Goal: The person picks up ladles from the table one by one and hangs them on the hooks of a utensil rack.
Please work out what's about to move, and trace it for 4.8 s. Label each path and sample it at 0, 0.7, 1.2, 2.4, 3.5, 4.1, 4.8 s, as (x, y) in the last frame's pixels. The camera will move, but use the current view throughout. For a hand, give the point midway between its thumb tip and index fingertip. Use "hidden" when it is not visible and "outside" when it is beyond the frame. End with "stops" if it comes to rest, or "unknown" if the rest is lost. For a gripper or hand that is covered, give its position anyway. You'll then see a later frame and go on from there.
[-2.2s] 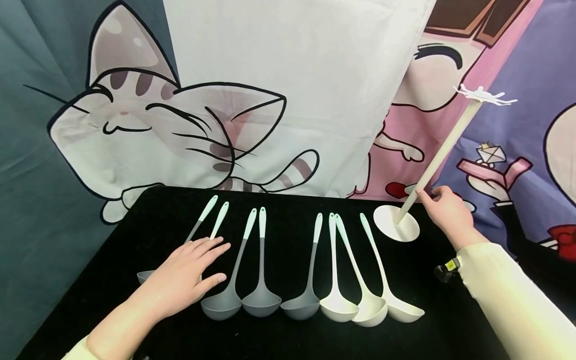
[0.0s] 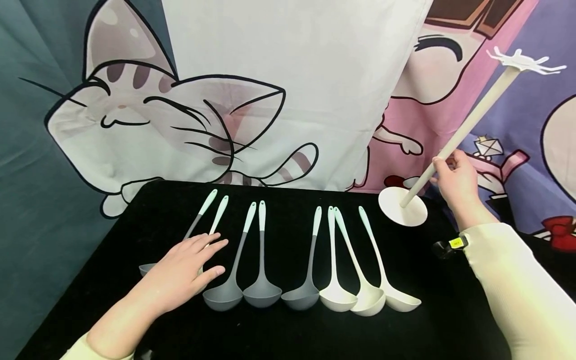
white utensil rack: (454, 143) (393, 125) (339, 129) (303, 144) stops
right hand: (438, 157) (375, 145) (327, 151) (295, 158) (300, 178) (340, 210) (380, 257)

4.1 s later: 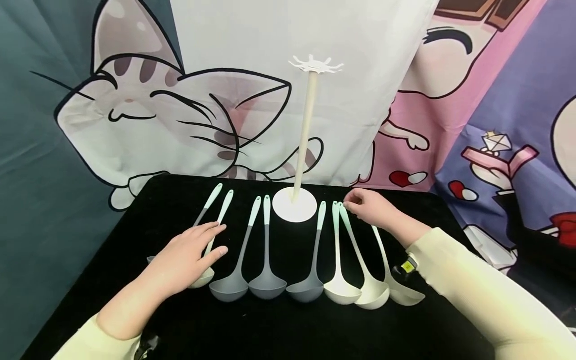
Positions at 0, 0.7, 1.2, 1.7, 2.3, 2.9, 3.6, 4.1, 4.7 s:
white ladle with mint handle: (383, 254) (383, 254) (383, 254) (383, 254) (383, 254) (383, 254) (383, 254) (388, 249) (392, 242)
left hand: (223, 238) (232, 196) (252, 178) (273, 162) (296, 146) (303, 147) (305, 151) stops
right hand: (345, 205) (385, 252) (386, 267) (385, 267) (385, 268) (384, 266) (383, 263) (384, 263) (388, 256)

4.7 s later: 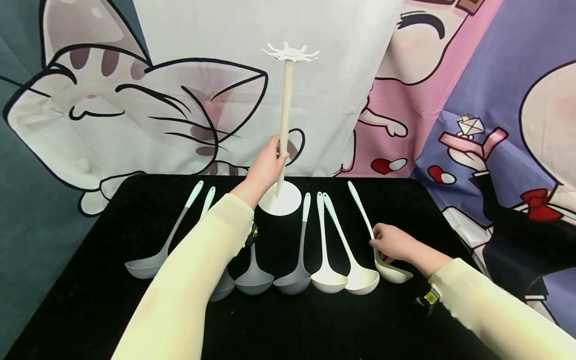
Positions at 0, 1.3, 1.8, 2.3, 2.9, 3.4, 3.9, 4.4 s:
white ladle with mint handle: (372, 234) (366, 168) (352, 144) (337, 122) (333, 118) (330, 119) (325, 119) (316, 121)
right hand: (372, 245) (366, 186) (352, 164) (338, 144) (332, 140) (331, 141) (328, 141) (313, 147)

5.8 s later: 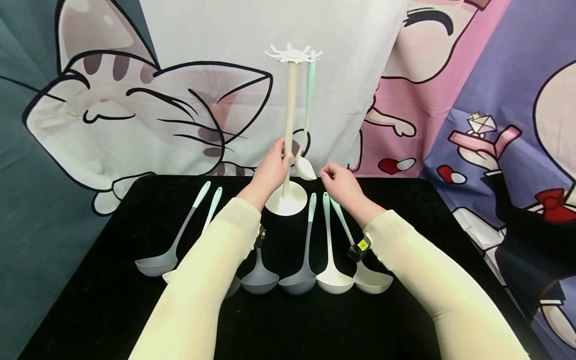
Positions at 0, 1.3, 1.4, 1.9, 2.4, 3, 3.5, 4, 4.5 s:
white ladle with mint handle: (353, 244) (353, 244) (353, 244) (353, 244) (353, 245) (356, 242) (358, 239) (359, 228) (358, 206)
right hand: (321, 174) (350, 235) (352, 239) (354, 250) (354, 252) (355, 249) (358, 246) (359, 235) (358, 214)

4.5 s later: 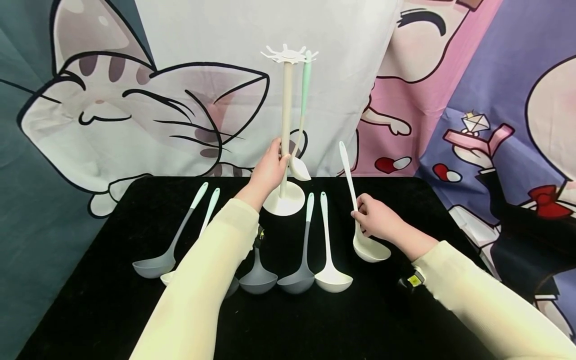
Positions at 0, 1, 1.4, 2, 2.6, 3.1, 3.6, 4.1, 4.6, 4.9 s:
white ladle with mint handle: (355, 204) (349, 161) (343, 149) (332, 143) (328, 142) (327, 141) (329, 141) (325, 140) (321, 140) (314, 138)
right hand: (355, 213) (345, 176) (338, 169) (329, 163) (326, 160) (324, 161) (326, 160) (323, 159) (316, 157) (311, 161)

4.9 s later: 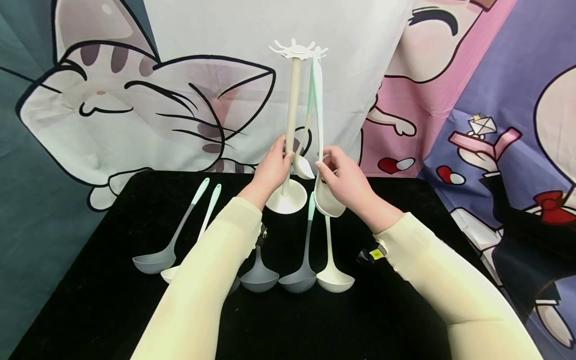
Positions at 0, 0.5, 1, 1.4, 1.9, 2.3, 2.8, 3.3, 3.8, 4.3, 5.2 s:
white ladle with mint handle: (320, 136) (314, 132) (310, 130) stops
right hand: (316, 159) (308, 160) (304, 156) (303, 157) (315, 174) (326, 203) (331, 237) (332, 254) stops

